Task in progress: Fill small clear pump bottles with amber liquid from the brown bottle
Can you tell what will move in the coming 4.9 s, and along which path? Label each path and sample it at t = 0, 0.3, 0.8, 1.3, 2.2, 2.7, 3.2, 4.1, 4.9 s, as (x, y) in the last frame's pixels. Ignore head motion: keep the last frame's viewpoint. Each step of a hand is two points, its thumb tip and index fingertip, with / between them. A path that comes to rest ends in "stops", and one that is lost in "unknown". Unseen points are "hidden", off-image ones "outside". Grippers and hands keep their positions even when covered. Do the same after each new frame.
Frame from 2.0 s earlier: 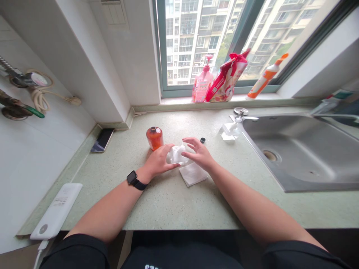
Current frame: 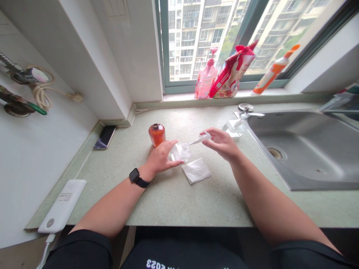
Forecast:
white pump head with tube: (203, 138) (205, 137) (201, 140) (203, 145) (222, 140) (221, 140) (221, 140) stops
right hand: (201, 142)/(200, 136) (203, 141)/(203, 135) (200, 143)/(199, 139) (204, 148)/(201, 146) (222, 143)/(221, 142) (221, 144)/(220, 141) (220, 145)/(220, 140) (217, 143)/(218, 142) (194, 157)/(193, 138)

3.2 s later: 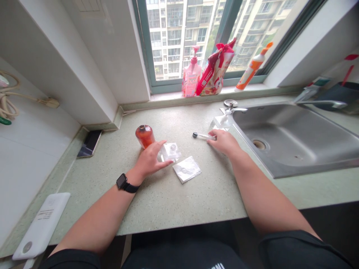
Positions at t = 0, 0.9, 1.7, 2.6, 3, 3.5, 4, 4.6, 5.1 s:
amber brown bottle: (145, 136) (145, 136) (145, 136) (145, 136) (150, 138) (162, 144) (167, 146) stops
small clear square bottle: (170, 153) (170, 153) (172, 151) (188, 135) (197, 127) (197, 128) (195, 132) stops
left hand: (172, 161)/(167, 142) (172, 161)/(167, 142) (174, 162)/(166, 143) (153, 142)/(132, 126) (158, 147)/(146, 131) (167, 154)/(157, 138) (170, 156)/(164, 138) stops
right hand: (208, 141)/(208, 137) (206, 140)/(207, 138) (184, 156)/(181, 137) (187, 147)/(191, 128) (195, 139)/(203, 121) (195, 139)/(204, 121) (195, 139)/(199, 123) (196, 141)/(195, 125) (198, 140)/(196, 123)

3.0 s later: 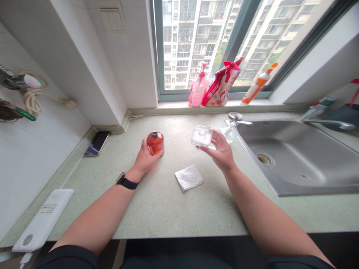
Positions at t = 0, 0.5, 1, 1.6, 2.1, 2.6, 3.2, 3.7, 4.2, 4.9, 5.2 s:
amber brown bottle: (155, 143) (167, 150) (171, 152) stops
small clear square bottle: (202, 137) (201, 137) (199, 141) (198, 143) (199, 142) stops
left hand: (162, 152)/(151, 136) (170, 161)/(162, 144) (174, 163)/(169, 144) stops
right hand: (199, 147)/(208, 131) (199, 147)/(209, 131) (199, 148)/(204, 132) (200, 150)/(200, 134) (202, 149)/(202, 133) (203, 148)/(202, 132) (204, 148)/(205, 131) (204, 148)/(206, 130) (205, 149)/(205, 131) stops

